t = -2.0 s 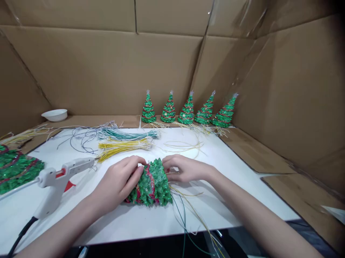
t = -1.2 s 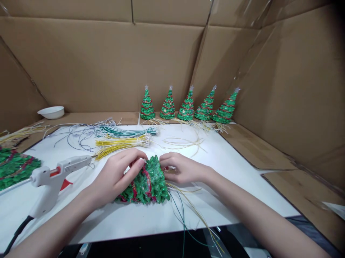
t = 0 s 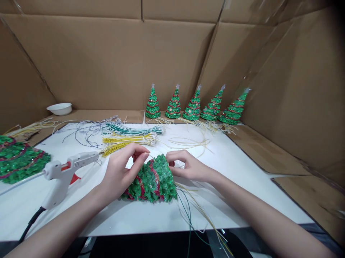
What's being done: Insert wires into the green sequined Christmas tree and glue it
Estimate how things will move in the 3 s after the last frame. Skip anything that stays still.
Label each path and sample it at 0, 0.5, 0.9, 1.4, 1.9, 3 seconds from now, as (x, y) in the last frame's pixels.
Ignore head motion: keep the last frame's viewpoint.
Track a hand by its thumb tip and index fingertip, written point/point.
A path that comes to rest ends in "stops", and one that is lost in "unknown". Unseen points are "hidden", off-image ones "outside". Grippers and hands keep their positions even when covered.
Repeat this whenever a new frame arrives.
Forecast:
left hand: (146, 154)/(147, 157) (149, 157)/(149, 162) (151, 159)/(149, 163) (149, 159)/(148, 167) (149, 159)/(152, 165) (149, 158)/(152, 161)

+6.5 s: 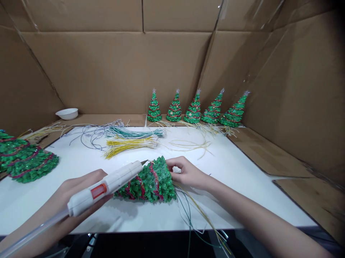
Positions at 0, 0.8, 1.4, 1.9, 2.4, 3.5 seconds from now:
left hand: (112, 188)/(107, 196) (108, 187)/(102, 198) (105, 187)/(97, 196) (106, 189)/(98, 198) (108, 187)/(99, 197) (108, 191)/(101, 198)
right hand: (163, 175)/(163, 180) (162, 174)/(160, 179) (162, 174)/(157, 177) (162, 174)/(157, 176) (162, 175)/(155, 176) (161, 174)/(159, 179)

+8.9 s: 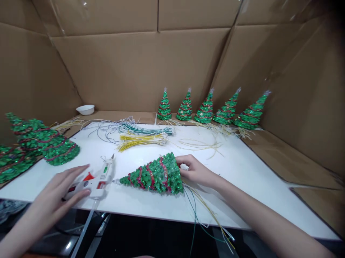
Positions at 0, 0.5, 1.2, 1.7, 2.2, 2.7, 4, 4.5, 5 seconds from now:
green sequined Christmas tree with wires: (157, 176) (156, 177) (156, 176) (163, 173) (163, 173) (164, 173) (164, 173) (165, 173) (167, 174)
white hot glue gun: hidden (92, 174) (80, 173) stops
right hand: (171, 169)/(172, 176) (172, 170)/(170, 176) (172, 167)/(174, 175) (169, 166)/(174, 174) (169, 167)/(173, 175) (172, 166)/(177, 172) (173, 165)/(181, 168) (173, 163)/(168, 168) (172, 163)/(181, 168)

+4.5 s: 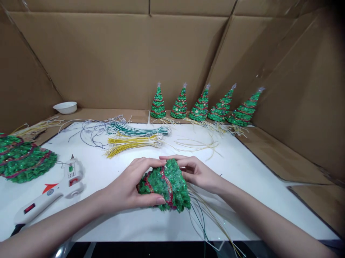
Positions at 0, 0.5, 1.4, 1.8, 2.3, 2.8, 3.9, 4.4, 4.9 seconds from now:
green sequined Christmas tree with wires: (165, 186) (168, 186) (169, 187) (169, 186) (168, 186) (167, 186) (172, 187) stops
left hand: (163, 200)/(165, 167) (165, 201)/(170, 171) (166, 203)/(169, 172) (166, 203)/(168, 169) (166, 201)/(169, 171) (166, 200)/(168, 170) (190, 204)/(186, 165) (190, 206)/(187, 170) (193, 209)/(187, 165)
right hand: (176, 174)/(168, 178) (173, 172)/(183, 178) (176, 171)/(183, 177) (182, 169)/(182, 179) (178, 169)/(184, 183) (176, 175)/(178, 181) (181, 176)/(194, 191) (183, 177)/(196, 193) (183, 180)/(194, 196)

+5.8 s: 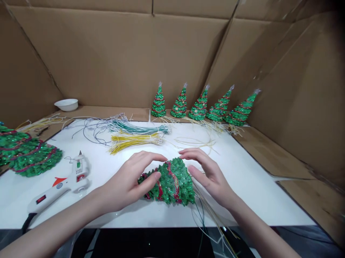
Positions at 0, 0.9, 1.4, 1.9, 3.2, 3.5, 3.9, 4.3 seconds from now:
right hand: (188, 165)/(181, 160) (183, 169)/(172, 168) (184, 168)/(172, 165) (184, 170)/(176, 155) (183, 155)/(189, 162) (180, 159)/(190, 166) (184, 154)/(186, 161) (182, 152)/(185, 161)

